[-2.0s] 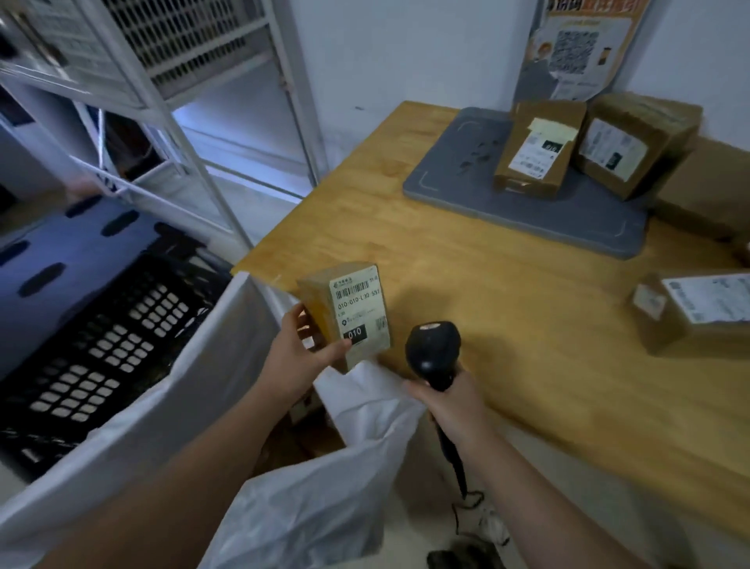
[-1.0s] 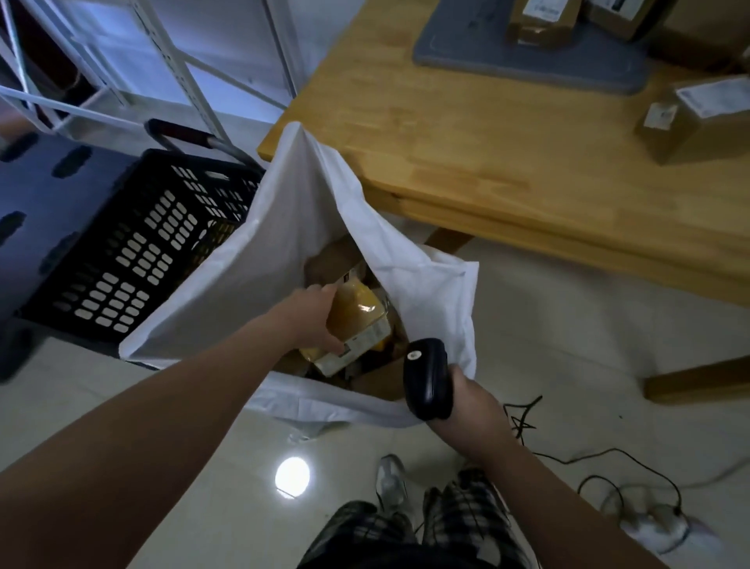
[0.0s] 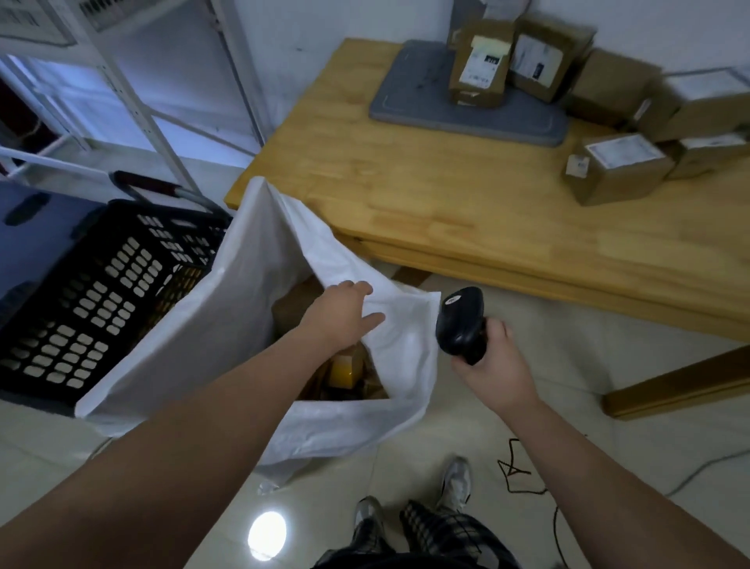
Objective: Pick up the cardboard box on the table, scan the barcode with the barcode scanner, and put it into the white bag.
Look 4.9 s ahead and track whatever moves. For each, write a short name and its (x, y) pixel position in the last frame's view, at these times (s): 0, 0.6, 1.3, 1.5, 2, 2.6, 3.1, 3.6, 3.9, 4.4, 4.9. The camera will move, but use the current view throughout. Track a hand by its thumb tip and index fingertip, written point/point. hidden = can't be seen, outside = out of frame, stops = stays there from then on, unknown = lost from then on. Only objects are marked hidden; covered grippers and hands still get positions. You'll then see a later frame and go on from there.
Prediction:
black barcode scanner: (462, 325) (673, 180) (705, 146) (696, 131) (659, 95) (631, 91) (643, 94) (608, 108) (562, 133) (412, 304) (425, 346)
white bag: (275, 334) (275, 334) (275, 334) (275, 334) (275, 334) (275, 334) (275, 334) (275, 334) (275, 334) (244, 370) (265, 354)
small cardboard box with white label and side sticker: (616, 168) (616, 168) (609, 164) (586, 149) (592, 98) (542, 114) (547, 117) (525, 130) (479, 149) (338, 294) (329, 369)
left hand: (383, 312)/(371, 284) (583, 188)/(562, 169) (623, 179)/(592, 131) (608, 158)/(551, 142) (575, 108)/(557, 111) (548, 116)/(521, 121) (548, 121)/(520, 124) (523, 138)/(495, 142) (474, 160)/(435, 158) (337, 307)/(294, 287) (337, 373)/(301, 343)
right hand: (452, 353)/(470, 335) (650, 200)/(668, 187) (680, 152)/(688, 148) (667, 131)/(674, 139) (628, 104)/(627, 95) (611, 99)/(616, 116) (622, 104)/(631, 120) (588, 124)/(599, 134) (536, 163)/(553, 152) (401, 329)/(411, 314) (426, 372)/(432, 357)

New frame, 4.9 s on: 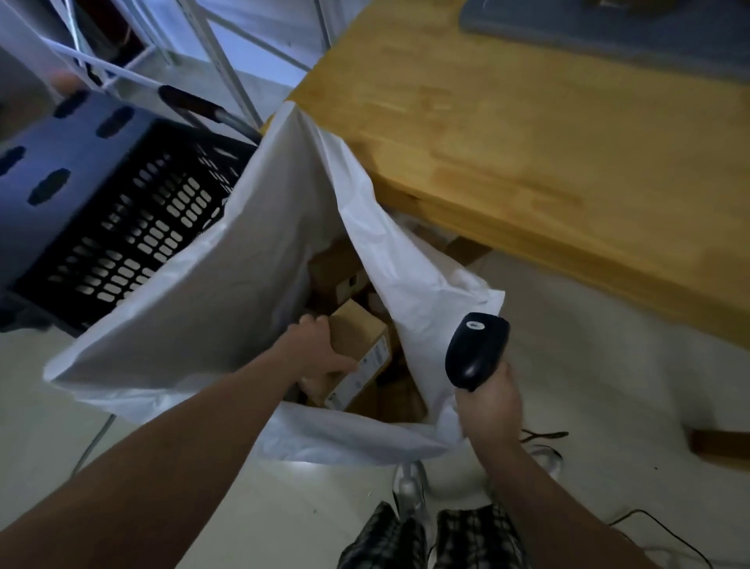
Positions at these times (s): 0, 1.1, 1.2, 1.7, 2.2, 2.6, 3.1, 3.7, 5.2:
black barcode scanner: (476, 351) (653, 245) outside outside outside outside outside outside outside
white bag: (287, 317) (310, 212) stops
small cardboard box with white label and side sticker: (349, 355) (385, 390) stops
long cardboard box with pale yellow note: outside outside outside outside outside outside outside outside (731, 23)
left hand: (359, 362)/(326, 315) (538, 234)/(528, 222) (606, 188)/(590, 173) outside outside outside outside outside (725, 24)/(668, 39)
right hand: (470, 385)/(482, 367) (615, 273)/(642, 256) (708, 237)/outside outside outside outside outside outside outside

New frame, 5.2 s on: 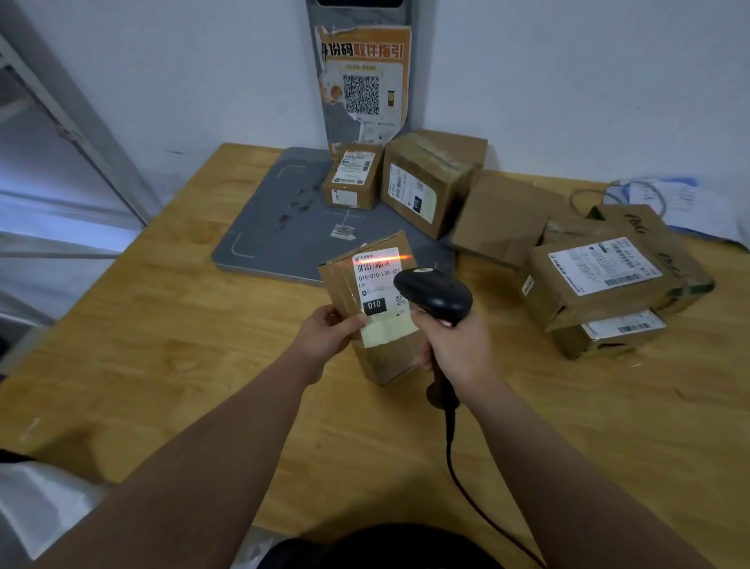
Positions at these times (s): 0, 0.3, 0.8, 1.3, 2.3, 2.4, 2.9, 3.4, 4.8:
black barcode scanner: (437, 303) (430, 306) (430, 312) (356, 394) outside outside outside outside outside
white bag: (47, 510) (47, 510) (47, 510) (47, 510) outside outside outside outside outside
long cardboard box with pale yellow note: (377, 307) (375, 305) (372, 307) (233, 382) outside outside outside outside outside
left hand: (367, 317)/(349, 309) (364, 317)/(352, 309) (363, 319)/(346, 312) (234, 406)/(202, 393) outside outside outside outside outside
right hand: (414, 316)/(417, 339) (414, 329)/(415, 342) (408, 332)/(414, 354) (329, 423)/(332, 428) outside outside outside outside outside

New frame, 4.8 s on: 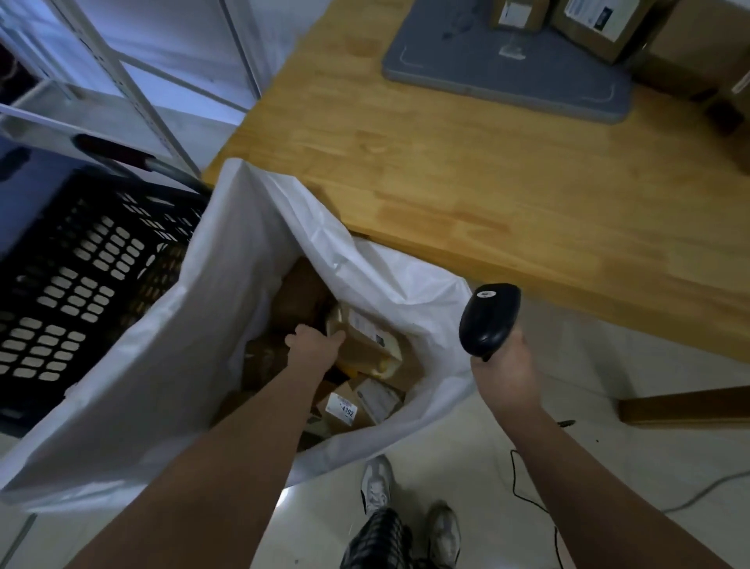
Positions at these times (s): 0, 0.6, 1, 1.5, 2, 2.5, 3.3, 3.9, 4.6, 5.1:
black barcode scanner: (489, 320) (643, 229) outside outside outside outside outside outside outside (464, 230)
white bag: (252, 346) (325, 256) stops
medium cardboard box with large white label: outside outside outside outside outside outside (697, 80) (679, 83) (627, 94) (366, 234)
left hand: (340, 327)/(301, 330) (481, 202)/(459, 181) (684, 112)/(652, 97) outside/(742, 67) outside outside (699, 92)/(637, 65) (678, 94)/(613, 72) (625, 109)/(553, 86) (364, 247)/(294, 220)
right hand: (483, 353)/(498, 326) (611, 262)/(629, 248) outside outside outside outside outside outside (734, 118)/(748, 130) (440, 266)/(446, 252)

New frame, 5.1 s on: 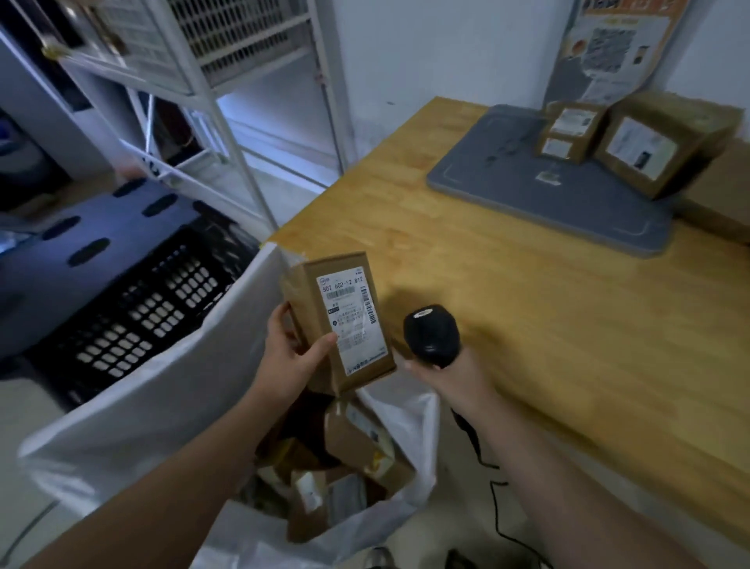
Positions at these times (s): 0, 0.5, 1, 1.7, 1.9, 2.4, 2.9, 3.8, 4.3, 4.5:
black barcode scanner: (432, 337) (405, 356) (383, 383) (449, 336) (443, 345) (485, 325) outside (682, 107) (647, 128) (645, 134)
white bag: (240, 428) (244, 415) (239, 414) (264, 401) (271, 400) (306, 326) stops
medium cardboard box with large white label: (340, 323) (294, 404) (299, 406) (332, 368) (330, 366) (328, 376) stops
left hand: (334, 333)/(290, 299) (288, 384)/(254, 388) (287, 390)/(253, 395) (327, 360)/(299, 372) (338, 377)/(329, 376) (374, 329)/(366, 320) (594, 253)/(570, 243) (589, 141)/(557, 135) (598, 139)/(561, 118) (587, 141)/(549, 119)
right hand: (401, 364)/(413, 353) (403, 387)/(411, 360) (392, 401)/(397, 386) (432, 361)/(445, 340) (435, 369)/(442, 355) (476, 353)/(488, 353) outside (661, 133)/(683, 122) (631, 145)/(641, 137) (629, 151)/(637, 150)

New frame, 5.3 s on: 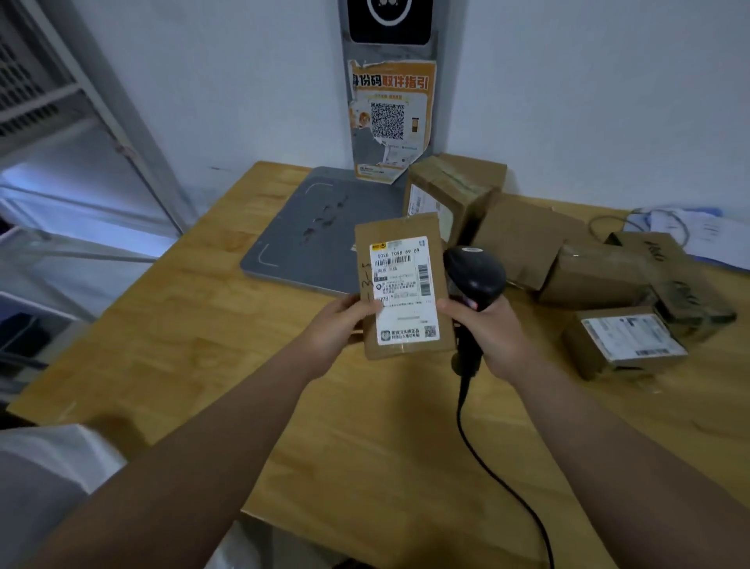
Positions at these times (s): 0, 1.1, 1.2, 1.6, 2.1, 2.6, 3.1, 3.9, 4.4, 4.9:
black barcode scanner: (473, 285) (453, 340) (452, 341) (383, 389) (193, 539) outside outside (424, 504) (557, 364) (469, 180)
white bag: (64, 493) (64, 493) (64, 493) (64, 493) (64, 493) outside outside (79, 515) (79, 515) hidden
small cardboard box with yellow-marked label: (404, 286) (377, 316) (375, 319) (319, 361) (50, 534) outside outside hidden hidden hidden
left hand: (378, 302)/(384, 297) (372, 337)/(357, 328) (371, 340)/(355, 330) (318, 386)/(296, 374) outside/(12, 537) outside outside (308, 488)/(310, 435) (424, 376)/(415, 341) (393, 243)/(386, 224)
right hand: (435, 304)/(433, 288) (432, 361)/(438, 380) (432, 364)/(438, 382) (359, 417)/(366, 438) outside outside outside (419, 546)/(428, 568) (534, 392)/(543, 397) (446, 211)/(475, 192)

